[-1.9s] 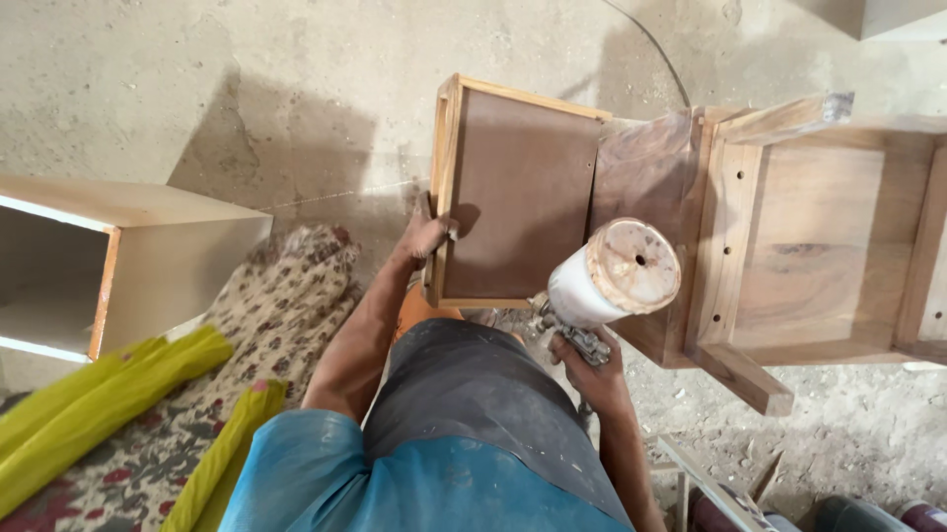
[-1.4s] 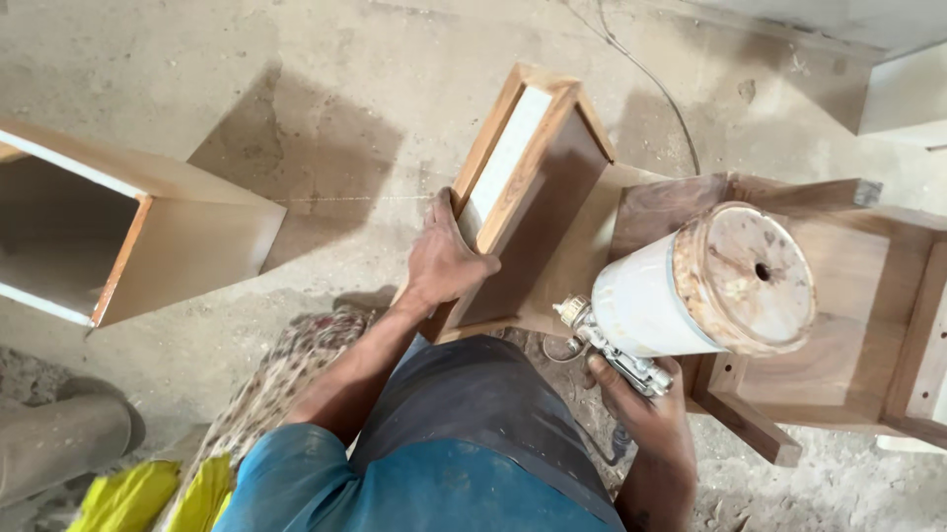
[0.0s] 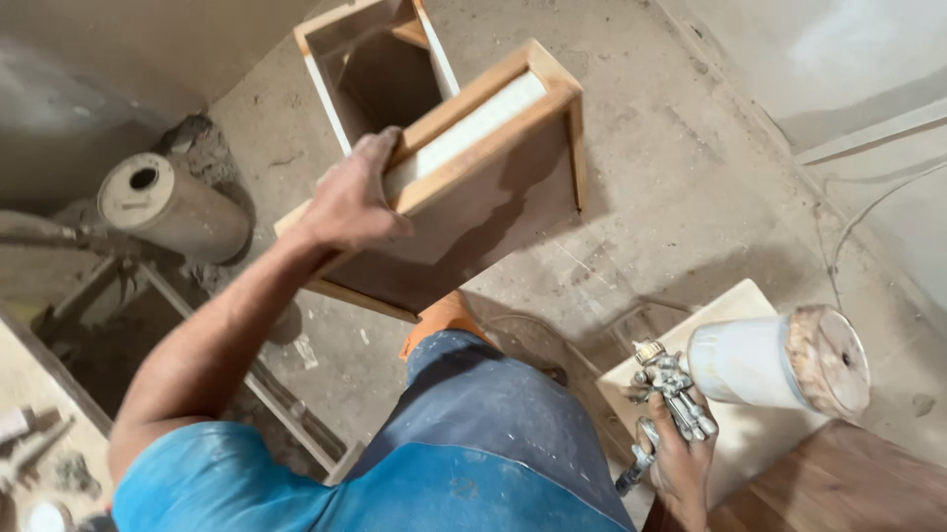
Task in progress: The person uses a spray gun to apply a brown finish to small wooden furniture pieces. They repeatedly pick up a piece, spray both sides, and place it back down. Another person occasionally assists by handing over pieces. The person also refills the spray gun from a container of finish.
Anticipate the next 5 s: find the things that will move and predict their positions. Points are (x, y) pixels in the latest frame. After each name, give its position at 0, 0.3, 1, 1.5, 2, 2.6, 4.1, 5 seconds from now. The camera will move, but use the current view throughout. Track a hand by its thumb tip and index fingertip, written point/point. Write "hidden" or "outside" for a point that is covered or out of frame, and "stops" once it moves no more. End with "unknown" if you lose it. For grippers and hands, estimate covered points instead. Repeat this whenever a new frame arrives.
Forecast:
wooden drawer: (444, 192) (397, 116) (396, 124) (393, 125) (382, 92) (396, 101) stops
spray gun with white cup: (725, 369) (609, 285) (534, 292) (547, 284) (522, 278) (529, 291) (493, 334) (511, 264)
round stained spray cup lid: (832, 362) (691, 268) (609, 291) (622, 280) (587, 274) (600, 291) (551, 311) (579, 213)
left hand: (404, 230)/(388, 128) (323, 96)/(336, 22) (334, 58)/(377, 53) (322, 53)/(373, 34) (321, 15)/(359, 15) (322, 43)/outside (299, 379)/(306, 360) (288, 381)/(298, 363)
right hand: (655, 395)/(658, 370) (546, 309)/(553, 292) (476, 299)/(481, 295) (486, 293)/(492, 289) (468, 288)/(473, 292) (472, 303)/(474, 298) (454, 366)/(453, 376) (462, 317)/(476, 306)

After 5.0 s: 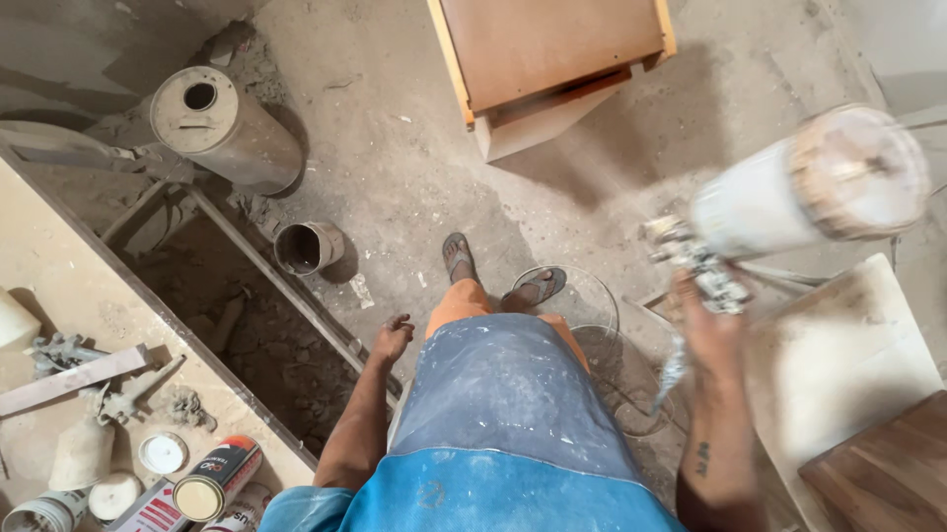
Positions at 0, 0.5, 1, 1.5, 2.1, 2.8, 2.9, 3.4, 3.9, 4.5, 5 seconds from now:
spray gun with white cup: (747, 219) (705, 173) (788, 167) (712, 35) outside outside outside (788, 16) (552, 254) (306, 335) (245, 190)
round stained spray cup lid: (861, 173) (816, 104) (817, 1) outside outside outside outside hidden hidden (336, 401) (277, 241)
left hand: (418, 317)/(418, 299) (389, 302)/(387, 292) (379, 281)/(380, 269) (365, 283)/(368, 272) (373, 266)/(373, 257) (396, 228)/(394, 220) (394, 228)/(392, 222) (344, 181)/(346, 178) (244, 47)/(255, 52) (200, 85)/(221, 84) (181, 25)/(198, 27)
right hand: (681, 268)/(687, 257) (633, 236)/(633, 225) (750, 178)/(773, 163) (646, 118)/(648, 114) (610, 49)/(605, 48) (661, 18)/outside (621, 38)/(622, 20) (695, 57)/(727, 38) (502, 230)/(518, 242) (253, 291)/(270, 305) (199, 159)/(197, 165)

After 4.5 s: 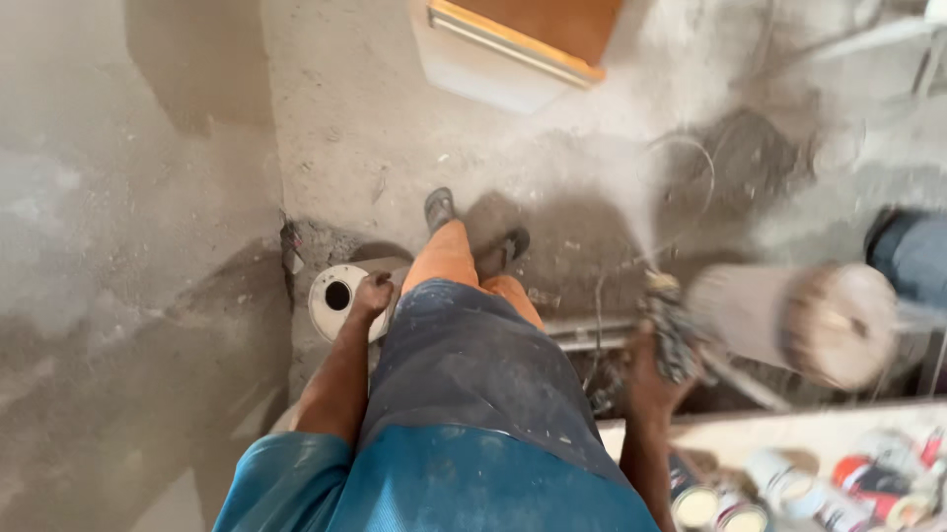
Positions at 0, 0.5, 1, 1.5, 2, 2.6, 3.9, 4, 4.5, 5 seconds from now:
spray gun with white cup: (728, 318) (582, 277) (662, 372) (606, 303) (710, 345) (862, 239) outside outside outside outside
round stained spray cup lid: (840, 325) (665, 277) (751, 411) (696, 319) (804, 362) outside outside outside outside outside
left hand: (401, 267)/(399, 255) (344, 247)/(343, 238) (356, 258)/(356, 249) (351, 236)/(355, 225) (387, 231)/(387, 220) (528, 205)/(521, 194) (690, 79)/(676, 75) (718, 23)/(699, 31) outside outside
right hand: (645, 335)/(663, 331) (523, 294)/(526, 300) (582, 352)/(597, 347) (537, 305)/(533, 314) (631, 342)/(641, 335) (795, 255)/(800, 249) outside outside outside outside

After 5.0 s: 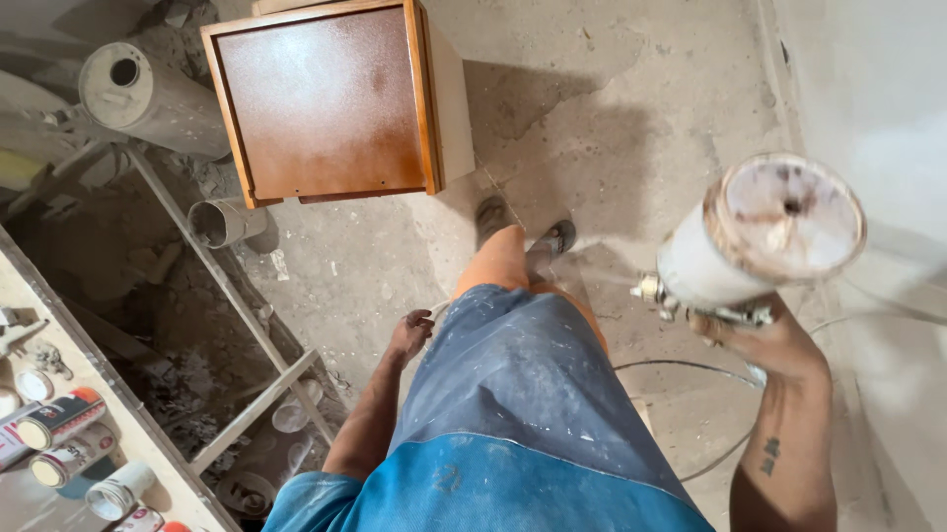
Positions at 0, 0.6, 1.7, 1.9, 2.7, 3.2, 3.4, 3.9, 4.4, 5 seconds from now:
spray gun with white cup: (710, 269) outside outside outside outside (320, 42) (276, 170) (174, 394) (203, 483) (341, 511)
round stained spray cup lid: (787, 217) hidden hidden outside outside outside (166, 111) (162, 366) (160, 495) (323, 503)
left hand: (433, 314)/(439, 297) (468, 258)/(471, 249) (569, 145)/(554, 146) (582, 132)/(566, 136) (591, 167)/(565, 174) (575, 303)/(563, 303) (557, 358)/(551, 356) (559, 372)/(553, 372) (481, 398)/(487, 394) (453, 394)/(458, 390)
right hand: (697, 328)/(703, 285) (764, 15)/outside outside outside outside (411, 122)/(380, 116) (371, 217)/(335, 214) (263, 392)/(221, 400) (230, 467)/(220, 482) (326, 518)/(338, 517)

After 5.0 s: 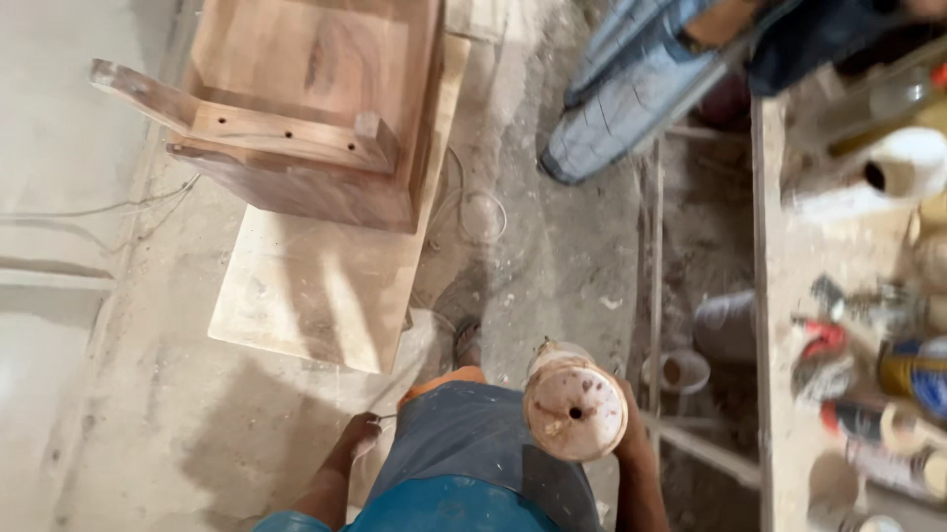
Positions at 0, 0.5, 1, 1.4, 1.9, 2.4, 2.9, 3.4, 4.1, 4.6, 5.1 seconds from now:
spray gun with white cup: (565, 384) (615, 271) (639, 240) (607, 273) (600, 268) (565, 319) (540, 350) (571, 345) (672, 318) (776, 267) (846, 316)
round stained spray cup lid: (574, 411) (616, 293) (662, 264) (639, 271) (625, 268) (574, 310) (549, 333) (580, 341) (706, 298) (872, 173) (755, 152)
left hand: (389, 416)/(393, 405) (439, 375)/(431, 362) (497, 389)/(484, 381) (516, 405)/(503, 403) (494, 393)/(479, 388) (454, 406)/(441, 383) (450, 379)/(436, 335) (603, 379)/(627, 293) (742, 309)/(753, 271) (883, 187)/(869, 157) (751, 124)/(765, 151)
right hand: (580, 395)/(578, 374) (637, 281)/(631, 251) (648, 215)/(628, 210) (599, 288)/(587, 278) (593, 284)/(584, 265) (554, 349)/(545, 336) (523, 377)/(521, 351) (538, 358)/(534, 321) (622, 320)/(645, 296) (730, 273)/(739, 268) (800, 284)/(809, 289)

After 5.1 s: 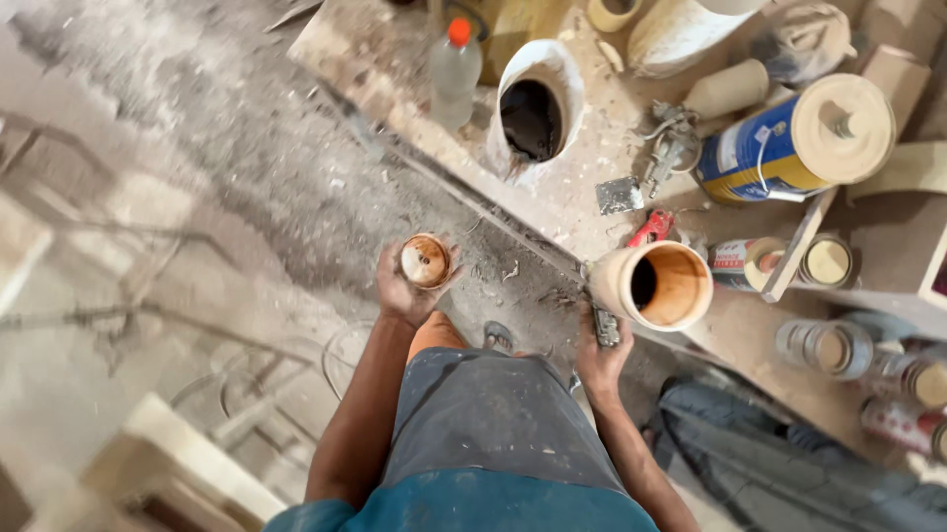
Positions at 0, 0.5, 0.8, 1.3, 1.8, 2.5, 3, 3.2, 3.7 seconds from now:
spray gun with white cup: (639, 293) (608, 334) (568, 336) (545, 321) (544, 316) (505, 292) stops
round stained spray cup lid: (425, 262) (390, 86) stops
white cut-open container of finish: (536, 111) (536, 111) (536, 111) (536, 111) (530, 130) (529, 182) (520, 197) (518, 201) (516, 205)
left hand: (393, 239)/(431, 228) (385, 65)/(389, 74) (390, 93)/(365, 56) (526, 144)/(542, 98) (543, 66)/(553, 45) (517, 122)/(537, 113) (498, 172)/(523, 156) (497, 189)/(523, 169) (498, 219)/(522, 192)
right hand: (584, 305)/(595, 293) (550, 315)/(552, 312) (531, 308)/(542, 307) (514, 301)/(524, 296) (517, 299)/(522, 297) (493, 297)/(503, 292) stops

